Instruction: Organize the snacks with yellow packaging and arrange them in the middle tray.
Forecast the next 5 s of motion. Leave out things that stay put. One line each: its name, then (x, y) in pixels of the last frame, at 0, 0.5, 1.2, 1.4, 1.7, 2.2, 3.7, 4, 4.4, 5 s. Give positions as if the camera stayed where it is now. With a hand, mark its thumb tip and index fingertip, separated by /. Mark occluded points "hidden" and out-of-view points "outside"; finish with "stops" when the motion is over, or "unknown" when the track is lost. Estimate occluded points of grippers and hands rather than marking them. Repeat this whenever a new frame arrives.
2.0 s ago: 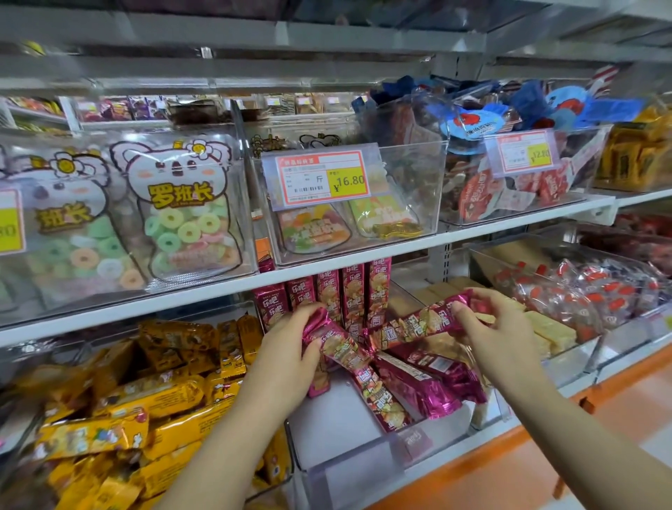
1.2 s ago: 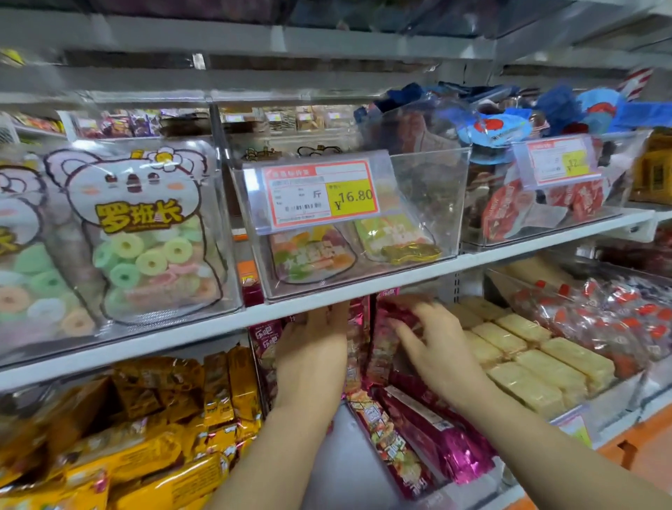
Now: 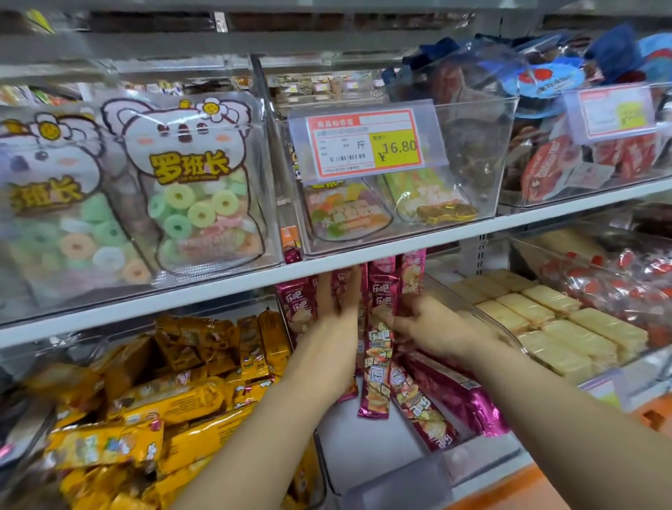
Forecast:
pink snack pack: (355, 331) (359, 320) (337, 315) stops
pink snack pack: (379, 345) (382, 357) (369, 361) (323, 376) (323, 381) (310, 337) stops
pink snack pack: (422, 410) (422, 410) (422, 410) (422, 410) (422, 410) (420, 414) (406, 369) (404, 364) (408, 361) (410, 345)
pink snack pack: hidden hidden hidden hidden hidden (477, 380) (538, 361) (492, 340) (480, 332) (469, 322)
left hand: (336, 339)/(355, 260) (319, 343)/(352, 280) (314, 321)/(338, 325) (298, 319)/(310, 303) (313, 349)/(332, 337) (388, 393)/(408, 386) (438, 337)/(401, 325) (413, 336)/(412, 324) (420, 325)/(413, 307) (426, 311)/(412, 291)
right hand: (375, 311)/(379, 314) (397, 330)/(393, 310) (380, 336)/(363, 326) (337, 347)/(318, 337) (353, 342)/(335, 332) (457, 414)/(465, 362) (489, 334)/(499, 330) (477, 340)/(465, 284) (454, 315)/(485, 253) (452, 295)/(464, 274)

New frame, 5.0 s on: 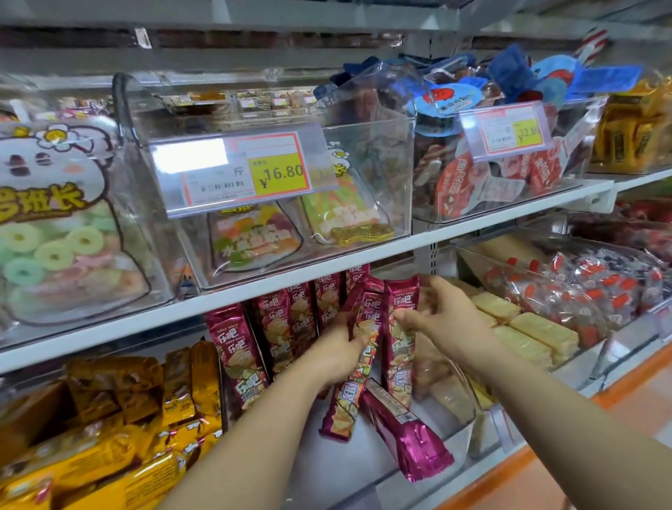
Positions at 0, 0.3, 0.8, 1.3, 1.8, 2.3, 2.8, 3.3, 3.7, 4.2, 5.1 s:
pink snack pack: (238, 360) (238, 360) (238, 360) (238, 360) (238, 360) (238, 360) (238, 360) (238, 360) (238, 360) (249, 396) (252, 386)
pink snack pack: (355, 365) (353, 370) (346, 322) (339, 315) (337, 318) (330, 330) (343, 330) (336, 303) (330, 299) (310, 327) (310, 327)
pink snack pack: (400, 342) (399, 336) (378, 325) (351, 296) stops
pink snack pack: (405, 431) (405, 431) (405, 431) (391, 422) (363, 344) (354, 336) (384, 352) (383, 356) (372, 357) (288, 377) (275, 376)
left hand: (369, 329)/(357, 308) (367, 328)/(355, 302) (339, 319)/(326, 296) (334, 317)/(316, 295) (334, 315)/(311, 284) (322, 322)/(300, 288) (329, 319)/(308, 281) (335, 371)/(342, 329) (329, 364)/(346, 314) (253, 373)/(260, 357) (248, 350)/(214, 300)
right hand: (389, 312)/(401, 290) (387, 305)/(401, 285) (376, 297)/(381, 270) (364, 440)/(371, 388) (348, 293)/(364, 289) (343, 306)/(353, 281) (354, 298)/(368, 292) (348, 314)/(370, 294) (337, 316)/(359, 287) (266, 335)/(299, 306) (274, 385)/(317, 337)

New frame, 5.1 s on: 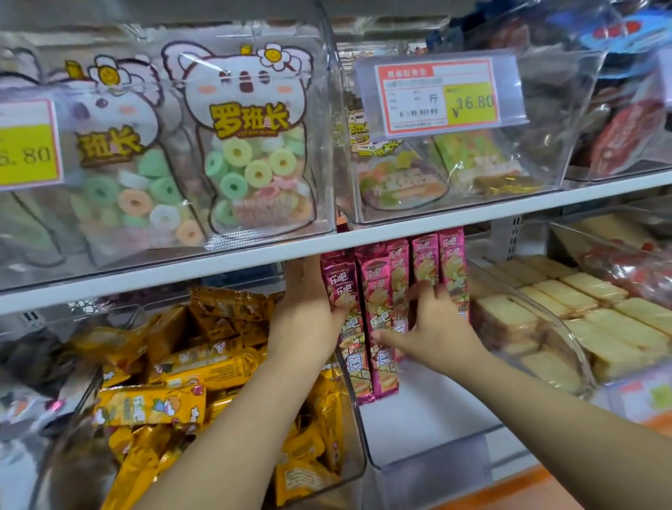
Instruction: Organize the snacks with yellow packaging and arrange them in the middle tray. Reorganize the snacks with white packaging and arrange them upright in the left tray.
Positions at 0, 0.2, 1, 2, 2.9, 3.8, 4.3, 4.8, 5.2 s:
pink snack pack: (350, 331) (351, 330) (352, 330) (344, 299) stops
pink snack pack: (379, 324) (381, 324) (373, 303) stops
white snack pack: hidden hidden hidden hidden (24, 466) (24, 466) outside outside outside
left hand: (349, 297)/(321, 247) (349, 310)/(325, 248) (345, 307)/(323, 250) (210, 391)/(224, 338) outside outside outside outside outside
right hand: (371, 333)/(408, 295) (374, 343)/(417, 283) (404, 359)/(417, 296) (209, 420)/(217, 373) outside outside/(53, 376) (91, 377)/(154, 354) outside outside

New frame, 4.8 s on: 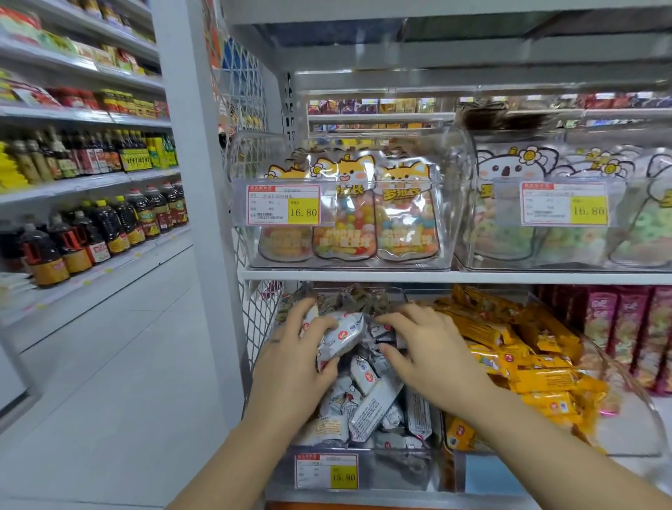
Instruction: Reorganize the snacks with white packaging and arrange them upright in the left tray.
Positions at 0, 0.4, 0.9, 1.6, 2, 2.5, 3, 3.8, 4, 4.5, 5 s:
white snack pack: (351, 335) (351, 335) (351, 335) (325, 361) (332, 362) (348, 332) (350, 321) (361, 310) (362, 314) (346, 311) (346, 311)
white snack pack: (375, 406) (375, 406) (375, 406) (375, 406) (362, 390) (393, 311) (402, 308) (387, 316) (385, 318) (384, 312) (384, 312)
white snack pack: (341, 336) (330, 305) (321, 320) (321, 304) (321, 304) (321, 304) hidden hidden hidden hidden hidden
white snack pack: (418, 412) (418, 412) (418, 412) (418, 412) (418, 412) (418, 412) (418, 412) (418, 412) (418, 412) (418, 412) (411, 400)
white snack pack: hidden hidden hidden hidden hidden hidden hidden (303, 433) (303, 433) (303, 433) (317, 425)
left hand: (333, 360)/(334, 323) (341, 310)/(322, 288) (291, 310)/(296, 292) (318, 365)/(313, 329) (321, 391)/(313, 364) (343, 355)/(336, 324) (360, 324)/(359, 296) (367, 324)/(355, 283) (362, 339)/(358, 294) (350, 328)/(348, 291) (342, 450)/(339, 379)
right hand: (377, 338)/(372, 307) (354, 333)/(352, 287) (316, 332)/(325, 289) (352, 368)/(327, 345) (372, 389)/(356, 371) (385, 298)/(403, 298) (396, 306)/(395, 290) (370, 334)/(370, 299) (371, 342)/(371, 298) (368, 337)/(372, 291) (386, 377)/(387, 330)

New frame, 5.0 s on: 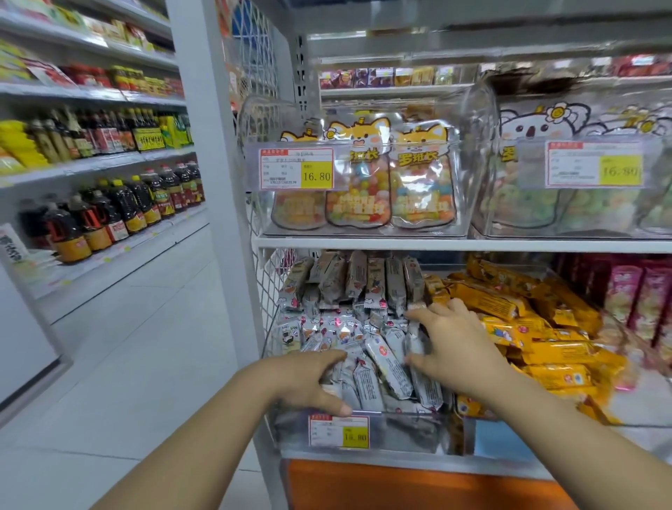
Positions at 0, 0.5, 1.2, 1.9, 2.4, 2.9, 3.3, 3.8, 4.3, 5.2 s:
white snack pack: (422, 368) (389, 276) stops
white snack pack: (387, 365) (387, 365) (387, 327) (426, 272) (412, 270) stops
white snack pack: (330, 391) (333, 391) (320, 308) (332, 271) (335, 272) (322, 268) stops
white snack pack: hidden hidden hidden hidden hidden hidden hidden (324, 355) (272, 351) (278, 329)
white snack pack: hidden hidden hidden (359, 368) (359, 368) (359, 368) (359, 368) (364, 373) (302, 346) (289, 300)
left hand: (354, 414)/(350, 349) (355, 411)/(348, 342) (341, 324)/(324, 276) (324, 280)/(321, 284) (341, 265)/(330, 251) (345, 302)/(348, 279) (316, 347)/(333, 320) (313, 366)/(319, 336) (270, 354)/(273, 315) (286, 332)/(276, 304)
right hand: (397, 346)/(399, 301) (404, 295)/(400, 283) (357, 329)/(357, 291) (422, 264)/(431, 261) (398, 268)/(410, 263) (387, 320)/(386, 295) (341, 403)/(346, 402) (384, 393)/(382, 384) (317, 351)/(305, 324) (340, 316)/(360, 311)

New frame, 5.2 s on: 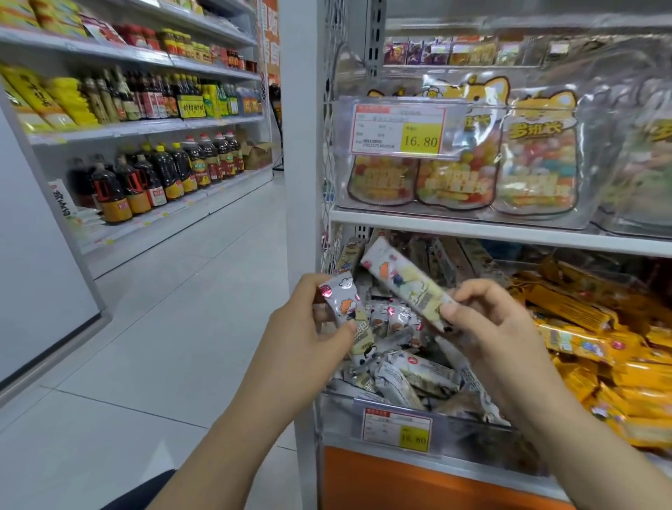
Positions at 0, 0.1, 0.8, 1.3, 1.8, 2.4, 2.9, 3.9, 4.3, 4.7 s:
white snack pack: (349, 313) (362, 306) (310, 285) (296, 293) (284, 289) (341, 318) (366, 374) (347, 335) (340, 349) (341, 351)
white snack pack: (410, 284) (403, 294) (313, 322) (270, 324) (261, 327) (345, 341) hidden hidden hidden hidden
white snack pack: (422, 371) (422, 371) (422, 371) (399, 367) (382, 363) (413, 355) (415, 333) (357, 316) (352, 312) (355, 332)
left hand: (356, 317)/(350, 285) (369, 307)/(365, 271) (350, 326)/(331, 263) (330, 346)/(323, 278) (323, 340)/(303, 278) (376, 360)/(368, 289) (390, 383)/(383, 332) (329, 360)/(352, 336) (302, 376)/(332, 334) (335, 380)/(330, 332)
right hand: (425, 307)/(448, 304) (427, 331)/(426, 319) (382, 333)/(376, 320) (385, 390)/(369, 387) (398, 393)/(395, 390) (435, 369)/(447, 352) (408, 303)/(459, 322) (338, 309)/(356, 311) (337, 309)/(357, 329) (352, 319)/(348, 341)

